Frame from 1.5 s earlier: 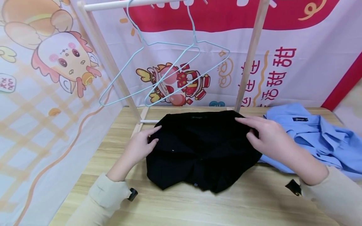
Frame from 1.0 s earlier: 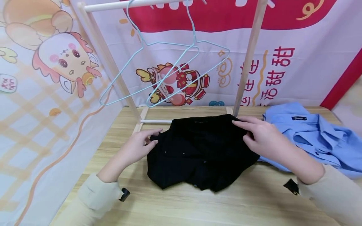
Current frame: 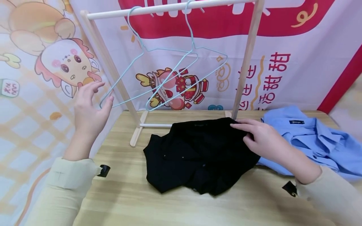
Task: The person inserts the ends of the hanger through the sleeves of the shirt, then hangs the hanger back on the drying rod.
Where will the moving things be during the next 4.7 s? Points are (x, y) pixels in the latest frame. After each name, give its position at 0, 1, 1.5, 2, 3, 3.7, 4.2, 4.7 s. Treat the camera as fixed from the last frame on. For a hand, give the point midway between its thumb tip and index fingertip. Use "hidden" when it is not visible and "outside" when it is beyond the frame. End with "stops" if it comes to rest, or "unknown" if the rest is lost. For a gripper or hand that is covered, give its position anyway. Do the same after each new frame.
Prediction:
light blue wire hanger: (148, 70) (147, 67) (134, 66) (119, 82) (144, 117) (157, 128) (173, 141) (182, 142)
left hand: (106, 89) (108, 87) (96, 90) (82, 107) (106, 131) (120, 139) (131, 145) (140, 147)

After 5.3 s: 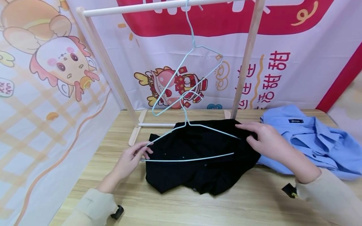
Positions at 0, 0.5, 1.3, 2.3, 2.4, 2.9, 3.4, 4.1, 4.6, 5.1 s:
black button-up shirt: (201, 157) (200, 157) (201, 156) (201, 155) (201, 156) (201, 158) (203, 156) (215, 149) (218, 148) (213, 151)
light blue wire hanger: (189, 143) (191, 142) (182, 137) (173, 133) (173, 134) (185, 150) (194, 138) (203, 135) (208, 136) (206, 127)
left hand: (147, 146) (150, 146) (139, 145) (132, 146) (132, 147) (143, 152) (150, 144) (158, 145) (161, 145) (160, 140)
right hand: (239, 129) (239, 131) (236, 129) (235, 129) (235, 129) (240, 131) (246, 129) (263, 108) (258, 101) (242, 131)

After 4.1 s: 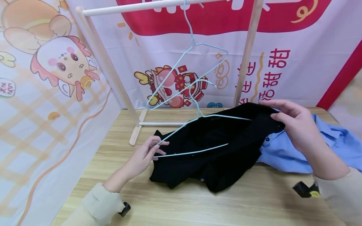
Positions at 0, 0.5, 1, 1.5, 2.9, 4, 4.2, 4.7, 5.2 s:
black button-up shirt: (215, 148) (218, 146) (213, 149) (215, 153) (214, 160) (211, 157) (212, 158) (212, 156) (209, 156)
light blue wire hanger: (203, 133) (208, 135) (206, 126) (215, 130) (236, 135) (243, 137) (244, 139) (238, 136) (239, 139)
left hand: (158, 144) (161, 143) (160, 139) (167, 141) (180, 142) (171, 129) (171, 129) (164, 121) (159, 118)
right hand: (262, 106) (258, 99) (242, 129) (248, 123) (244, 121) (244, 124) (241, 125) (242, 123) (242, 136)

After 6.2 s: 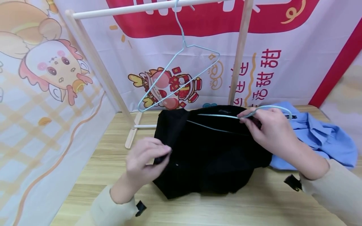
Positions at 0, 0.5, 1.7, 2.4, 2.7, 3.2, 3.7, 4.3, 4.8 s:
black button-up shirt: (207, 151) (207, 159) (207, 162) (208, 159) (207, 154) (199, 147) (190, 138) (182, 127) (163, 140)
light blue wire hanger: (235, 125) (230, 134) (226, 137) (224, 134) (211, 127) (198, 122) (176, 112) (150, 103) (128, 117)
left hand: (166, 149) (177, 130) (167, 132) (174, 132) (163, 127) (147, 126) (128, 122) (102, 116) (78, 125)
right hand: (240, 120) (232, 125) (227, 126) (224, 120) (234, 114) (225, 125) (242, 113) (258, 103) (229, 125)

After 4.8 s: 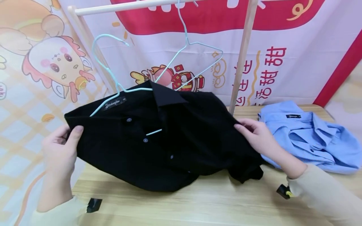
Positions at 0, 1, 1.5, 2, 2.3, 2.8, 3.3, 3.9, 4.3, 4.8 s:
black button-up shirt: (165, 138) (150, 153) (141, 146) (140, 145) (137, 135) (132, 122) (135, 113) (129, 103) (131, 109) (133, 113)
light blue wire hanger: (130, 115) (112, 134) (105, 121) (105, 119) (101, 108) (98, 90) (106, 75) (97, 60) (105, 67) (111, 75)
left hand: (81, 123) (69, 140) (60, 133) (59, 131) (56, 123) (52, 105) (58, 86) (44, 62) (55, 64) (65, 76)
right hand: (231, 124) (201, 146) (194, 137) (193, 140) (196, 137) (194, 129) (195, 127) (193, 130) (189, 134) (188, 139)

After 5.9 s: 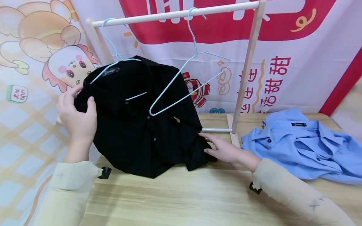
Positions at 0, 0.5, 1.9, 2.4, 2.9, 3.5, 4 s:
left hand: (84, 90) (89, 105) (199, 122) (232, 120) (259, 129) (264, 133) (262, 136)
right hand: (199, 141) (201, 139) (240, 130) (278, 121) (306, 120) (320, 132) (317, 132)

